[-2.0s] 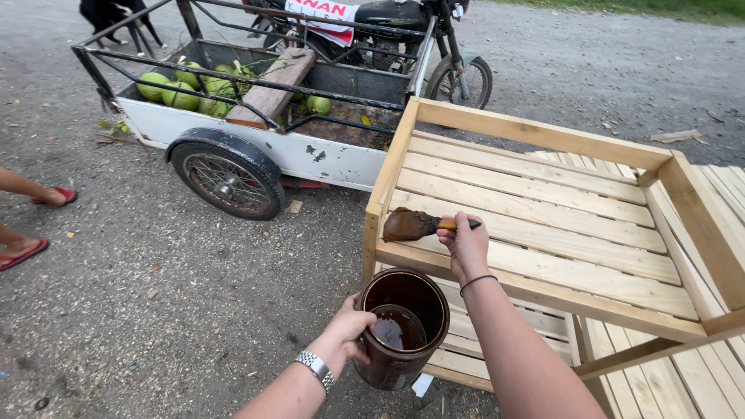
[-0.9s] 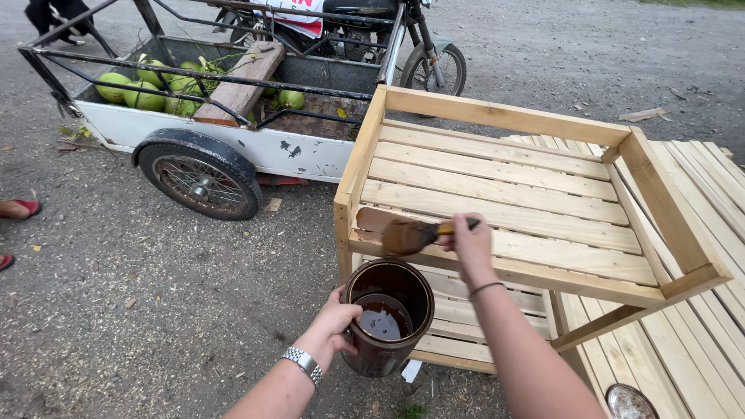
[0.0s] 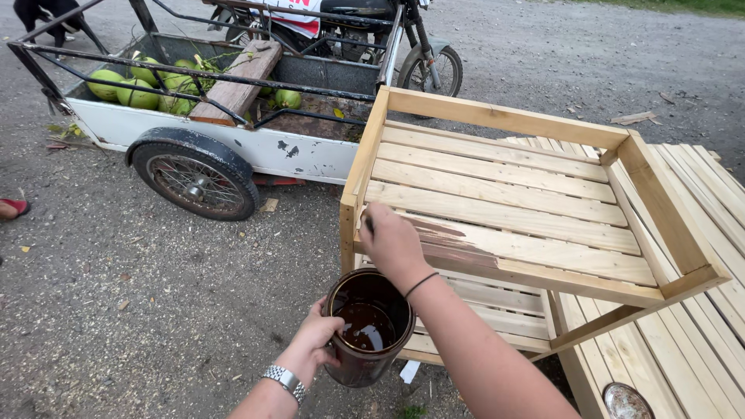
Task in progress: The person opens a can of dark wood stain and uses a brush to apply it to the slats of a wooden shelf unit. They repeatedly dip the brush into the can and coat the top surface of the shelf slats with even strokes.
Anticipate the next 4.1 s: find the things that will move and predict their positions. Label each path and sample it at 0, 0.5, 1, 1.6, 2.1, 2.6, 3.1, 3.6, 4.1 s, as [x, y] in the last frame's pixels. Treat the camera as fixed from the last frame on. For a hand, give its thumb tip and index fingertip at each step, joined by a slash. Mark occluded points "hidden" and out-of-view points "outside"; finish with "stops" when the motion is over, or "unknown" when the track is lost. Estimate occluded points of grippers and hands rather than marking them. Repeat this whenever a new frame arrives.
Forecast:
can of dark wood stain: [367, 326] [373, 324] [374, 325] [373, 327] [369, 328] [371, 323] [375, 323] [384, 315] [381, 304]
paintbrush with yellow and black handle: [370, 225] [404, 228] [401, 235] [400, 229] [400, 199] [397, 226] [394, 236] [465, 252] [448, 250]
left hand: [343, 329]/[330, 297] [344, 330]/[330, 297] [347, 330]/[332, 297] [345, 334]/[330, 299] [342, 336]/[326, 302] [344, 332]/[326, 299] [349, 331]/[333, 298] [361, 318]/[344, 290] [364, 301]/[340, 281]
right hand: [365, 221]/[373, 217] [433, 208]/[433, 213] [431, 216]/[430, 222] [431, 206]/[431, 211] [424, 175]/[424, 182] [427, 202]/[427, 208] [423, 219]/[422, 225] [497, 235]/[496, 238] [482, 234]/[479, 238]

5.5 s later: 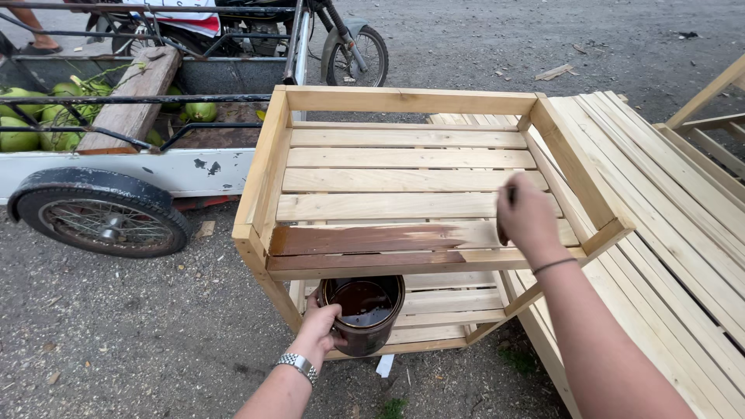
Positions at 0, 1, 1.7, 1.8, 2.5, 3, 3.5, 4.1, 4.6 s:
can of dark wood stain: [362, 312] [353, 315] [356, 320] [352, 321] [352, 321] [382, 319] [416, 317] [397, 324] [396, 317]
paintbrush with yellow and black handle: [505, 214] [415, 220] [316, 227] [306, 207] [332, 221] [452, 220] [548, 210] [373, 226] [486, 221]
left hand: [341, 310]/[321, 286] [330, 314]/[311, 288] [336, 318]/[317, 291] [333, 322]/[315, 293] [328, 328]/[306, 301] [360, 322]/[341, 293] [393, 320]/[375, 288] [380, 320]/[363, 291] [376, 314]/[360, 285]
right hand: [500, 189]/[508, 189] [436, 195]/[437, 201] [315, 230]/[326, 223] [298, 205]/[308, 205] [349, 186]/[350, 194] [475, 190]/[474, 199] [550, 180]/[556, 185] [373, 228]/[381, 220] [515, 191]/[512, 198]

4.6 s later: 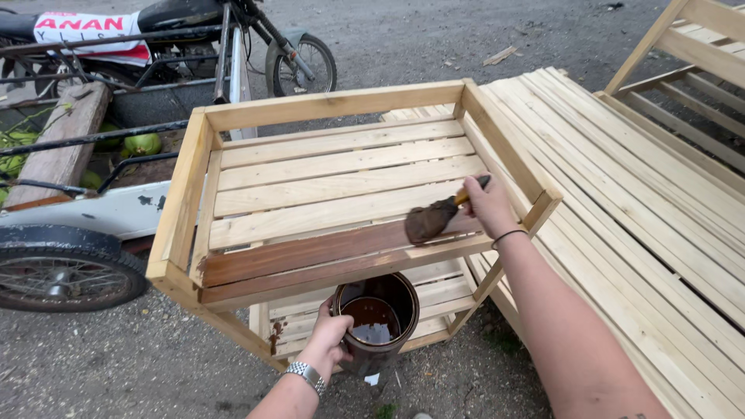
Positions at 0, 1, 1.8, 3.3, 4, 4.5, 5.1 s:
can of dark wood stain: [375, 322] [376, 330] [384, 328] [379, 330] [391, 326] [397, 322] [391, 326]
paintbrush with yellow and black handle: [445, 211] [323, 219] [403, 199] [413, 214] [420, 222] [423, 208] [434, 189]
left hand: [352, 324]/[334, 296] [355, 335]/[332, 313] [363, 334]/[340, 311] [356, 336]/[334, 313] [369, 331]/[350, 303] [374, 330]/[354, 302] [369, 332]/[348, 307]
right hand: [467, 177]/[466, 184] [339, 182]/[340, 192] [388, 204]/[398, 201] [426, 186]/[429, 188] [414, 223]/[423, 219] [421, 212]/[430, 209] [436, 194]/[440, 190]

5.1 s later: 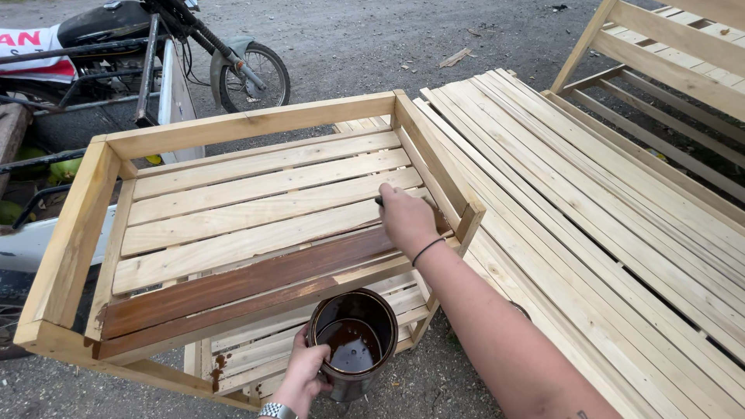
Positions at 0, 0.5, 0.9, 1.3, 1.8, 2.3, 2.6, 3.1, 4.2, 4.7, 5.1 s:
paintbrush with yellow and black handle: [382, 201] [435, 218] [375, 223] [374, 240] [365, 245] [452, 195] [393, 246] [431, 229] [439, 217] [437, 216] [449, 200]
left hand: [329, 352]/[309, 326] [327, 353]/[307, 326] [329, 350]/[309, 324] [333, 354]/[313, 328] [330, 355]/[309, 327] [330, 356]/[309, 330] [329, 356]/[306, 330] [330, 355]/[311, 329] [328, 355]/[310, 326] [334, 350]/[315, 321] [335, 341]/[316, 311]
right hand: [384, 206]/[387, 201] [388, 211]/[390, 206] [367, 223]/[377, 226] [367, 242]/[375, 243] [361, 244]/[369, 242] [442, 192]/[448, 193] [360, 259]/[368, 255] [409, 250]/[413, 241] [410, 231]/[416, 222] [407, 229]/[412, 221] [412, 227]/[417, 215]

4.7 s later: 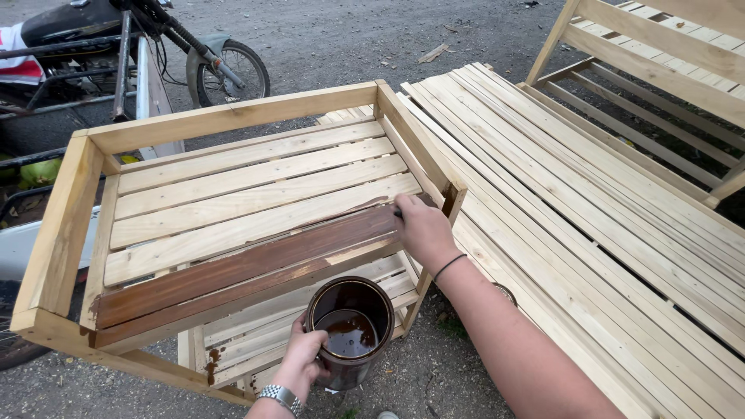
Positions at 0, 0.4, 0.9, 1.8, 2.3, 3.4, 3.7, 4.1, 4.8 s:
paintbrush with yellow and black handle: [423, 201] [434, 186] [450, 181] [406, 206] [423, 214] [422, 204] [424, 203] [411, 196] [395, 213]
left hand: [327, 339]/[307, 314] [328, 330]/[307, 303] [329, 336]/[308, 309] [320, 344]/[299, 321] [323, 342]/[302, 318] [318, 347]/[295, 323] stops
right hand: [395, 216]/[399, 208] [399, 213]/[403, 201] [413, 207]/[417, 195] [391, 238]/[388, 230] [407, 245]/[407, 235] [393, 221]/[398, 210] [391, 220]/[397, 211] [393, 213]/[388, 206] [361, 222]/[362, 217]

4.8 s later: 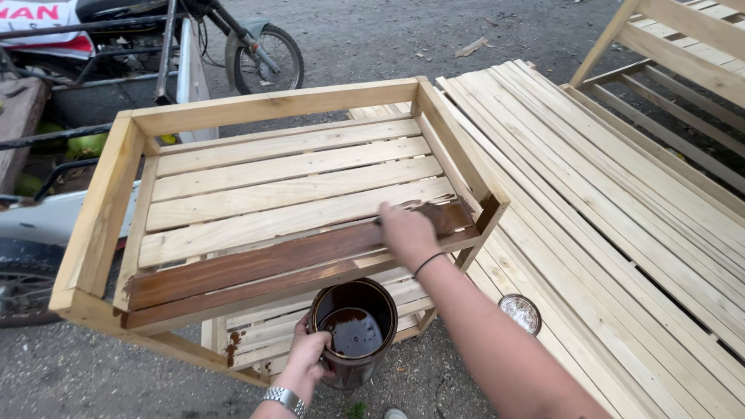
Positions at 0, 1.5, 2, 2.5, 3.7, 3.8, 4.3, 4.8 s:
can of dark wood stain: [353, 332] [333, 341] [340, 333] [329, 350] [304, 344] [304, 343] [290, 356] [282, 357]
paintbrush with yellow and black handle: [421, 214] [299, 254] [452, 218] [280, 298] [299, 265] [348, 251] [217, 292] [331, 224]
left hand: [331, 340]/[309, 314] [314, 337]/[290, 314] [316, 343]/[296, 315] [307, 343]/[288, 319] [277, 356]/[256, 329] [277, 357]/[256, 330] [265, 359]/[241, 338] [257, 371]/[228, 350]
right hand: [386, 221]/[387, 216] [289, 253]/[296, 256] [452, 220]/[452, 219] [286, 289]/[295, 293] [309, 228]/[305, 249] [358, 215]/[357, 239] [197, 291]/[224, 294] [340, 182]/[339, 203]

